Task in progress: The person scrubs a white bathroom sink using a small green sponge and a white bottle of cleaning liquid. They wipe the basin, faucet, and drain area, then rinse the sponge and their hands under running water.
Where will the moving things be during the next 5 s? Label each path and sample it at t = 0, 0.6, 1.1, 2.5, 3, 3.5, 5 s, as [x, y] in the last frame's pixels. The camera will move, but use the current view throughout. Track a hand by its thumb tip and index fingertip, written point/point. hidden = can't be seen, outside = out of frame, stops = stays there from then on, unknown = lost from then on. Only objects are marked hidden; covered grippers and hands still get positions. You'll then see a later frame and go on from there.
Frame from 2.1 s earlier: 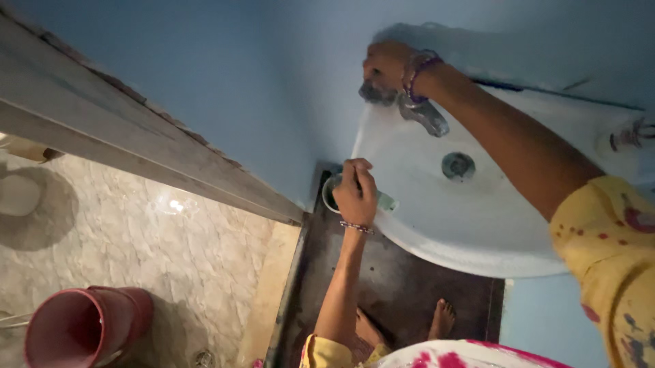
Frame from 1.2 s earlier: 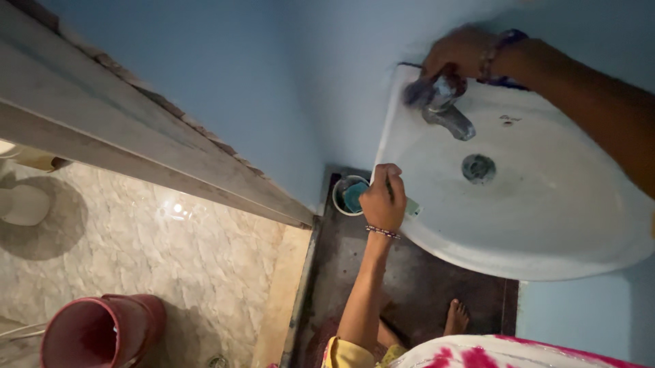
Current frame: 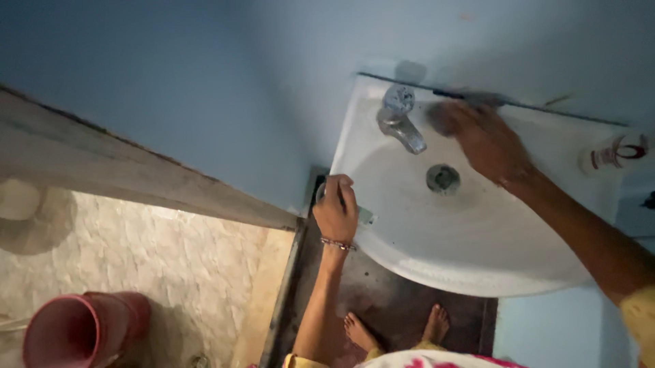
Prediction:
grey scrubbing pad: [441, 118] [470, 132] [459, 128] hidden [401, 244] [364, 209] [372, 205]
small green tube: [363, 215] [363, 217] [364, 222] [340, 265] [351, 246] [371, 238] [375, 238]
left hand: [342, 180]/[347, 181] [342, 181]/[347, 182] [349, 186]/[352, 185] [309, 225]/[323, 232] [318, 204]/[331, 211] [345, 194]/[356, 202] [357, 195]/[363, 197]
right hand: [465, 140]/[450, 125] [478, 147]/[471, 126] [469, 139]/[465, 118] [328, 154]/[341, 148] [412, 274]/[396, 241] [364, 260]/[360, 214] [373, 248]/[369, 220]

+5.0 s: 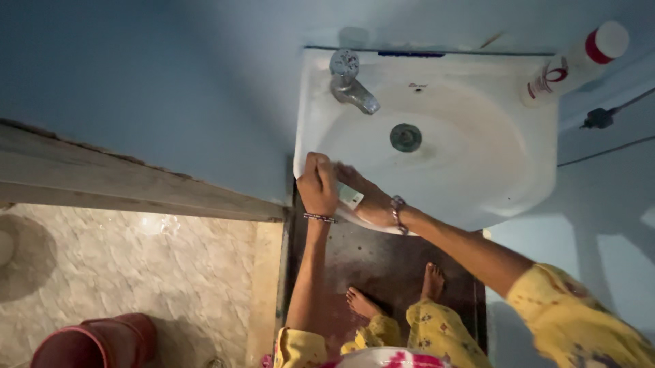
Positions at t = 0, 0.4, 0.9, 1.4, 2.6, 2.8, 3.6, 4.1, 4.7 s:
grey scrubbing pad: [342, 170] [435, 150] [445, 155] [419, 157] [348, 136] [407, 125] [494, 184] [380, 198] [385, 147]
right hand: [352, 211]/[343, 184] [421, 182]/[424, 145] [430, 187]/[435, 151] [412, 187]/[411, 153] [343, 167]/[343, 136] [420, 144]/[406, 121] [512, 195]/[489, 183] [385, 222]/[388, 203] [388, 114]/[360, 117]

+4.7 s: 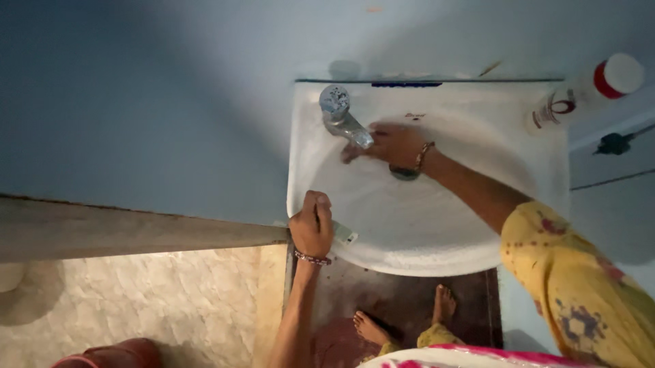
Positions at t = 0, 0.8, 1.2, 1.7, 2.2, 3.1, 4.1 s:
grey scrubbing pad: [376, 182] [381, 118] [357, 111] [363, 111] [366, 111] [326, 167] [300, 189]
small green tube: [343, 233] [332, 224] [334, 224] [336, 226] [337, 227] [332, 236] [328, 233]
left hand: [318, 197]/[325, 199] [308, 192]/[315, 195] [311, 190]/[318, 193] [314, 193]/[320, 196] [314, 193]/[320, 194] [299, 206]/[311, 208] [293, 207]/[305, 210]
right hand: [380, 147]/[351, 150] [401, 133]/[381, 121] [346, 143]/[350, 114] [363, 141]/[361, 114] [367, 140]/[366, 114] [333, 193]/[326, 179] [313, 220]/[306, 200]

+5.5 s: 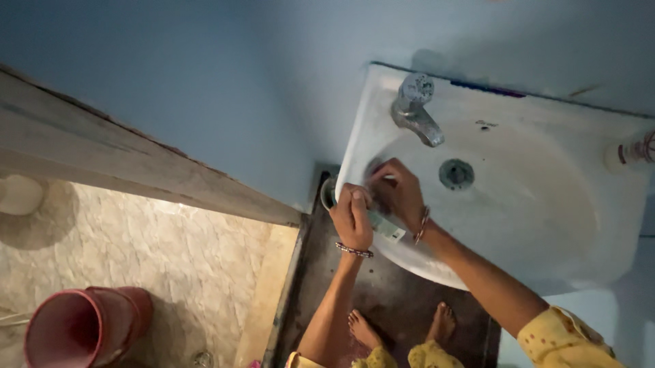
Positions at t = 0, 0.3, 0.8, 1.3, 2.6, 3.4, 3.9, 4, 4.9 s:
grey scrubbing pad: [376, 170] [366, 160] [346, 168] [371, 194] [462, 213] [477, 242] [570, 233] [565, 234] [556, 103]
small green tube: [385, 226] [383, 225] [382, 225] [373, 220] [386, 210] [387, 206] [397, 209] [399, 209] [421, 188]
white bottle with red band: [641, 150] [641, 150] [641, 150] [641, 150] [641, 150] [641, 150] [641, 150] [641, 150] [464, 166]
left hand: [355, 191]/[365, 198] [352, 192]/[363, 198] [344, 189]/[357, 195] [336, 190]/[350, 197] [368, 182]/[375, 182] [377, 178]/[383, 179] [412, 195]/[403, 190] [419, 199]/[411, 188] [527, 168]/[505, 147]
right hand: [379, 179]/[379, 177] [373, 177]/[369, 166] [361, 178]/[358, 173] [365, 233]/[364, 213] [448, 237]/[452, 235] [477, 261]/[474, 241] [567, 247]/[568, 239] [576, 256]/[565, 240] [530, 136]/[554, 102]

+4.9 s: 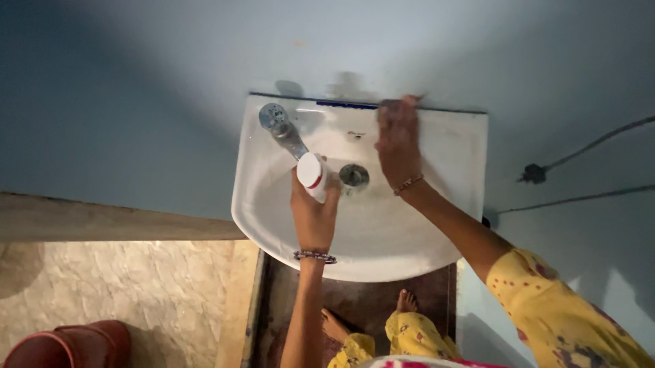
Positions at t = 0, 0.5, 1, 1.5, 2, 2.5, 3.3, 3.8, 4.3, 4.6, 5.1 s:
grey scrubbing pad: [389, 107] [414, 129] [273, 99] [481, 123] hidden hidden [364, 257] [229, 242] hidden hidden hidden
small green tube: [317, 196] [325, 184] stops
white bottle with red band: [313, 178] [304, 204] [295, 203] [360, 181] [436, 118] [451, 121] [465, 111] stops
left hand: [337, 175]/[319, 160] [312, 206]/[295, 190] [304, 202]/[292, 190] [377, 188]/[363, 166] [464, 131]/[441, 103] [467, 140]/[455, 109] [251, 233]/[238, 220] [210, 237]/[257, 226] [203, 249]/[243, 233] [177, 264]/[214, 241] [192, 263]/[226, 242]
right hand: [380, 138]/[385, 107] [396, 162]/[400, 127] [293, 140]/[271, 108] [435, 149]/[480, 124] [453, 165]/[462, 174] [455, 196]/[465, 203] [365, 262]/[362, 253] [249, 251]/[226, 238] [288, 265]/[289, 252] [243, 247]/[246, 234] [254, 254]/[261, 245]

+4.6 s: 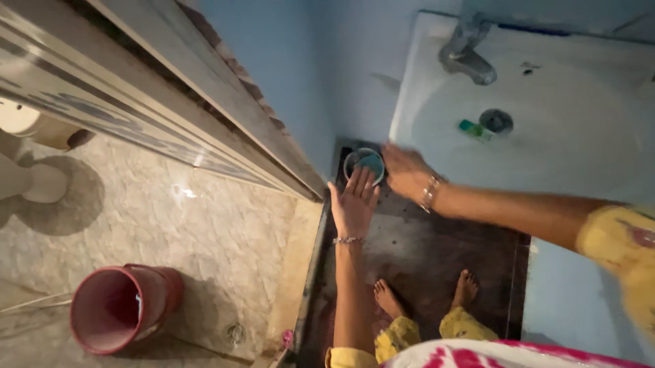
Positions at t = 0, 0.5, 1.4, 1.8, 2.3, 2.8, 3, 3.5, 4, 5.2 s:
left hand: [327, 183]/[358, 167] [335, 186]/[365, 172] [345, 188]/[370, 174] [404, 185]/[429, 173] [340, 187]/[370, 169] [312, 204]/[340, 188] [312, 205]/[340, 190] [337, 180]/[357, 166] [406, 158]/[382, 127] [473, 132]/[473, 122]
right hand: [392, 176]/[394, 163] [400, 185]/[406, 177] [417, 190]/[414, 174] [511, 221]/[498, 210] [400, 186]/[386, 167] [431, 231]/[421, 210] [404, 202]/[397, 188] [390, 160]/[399, 155] [408, 66]/[415, 67] outside/[644, 156]

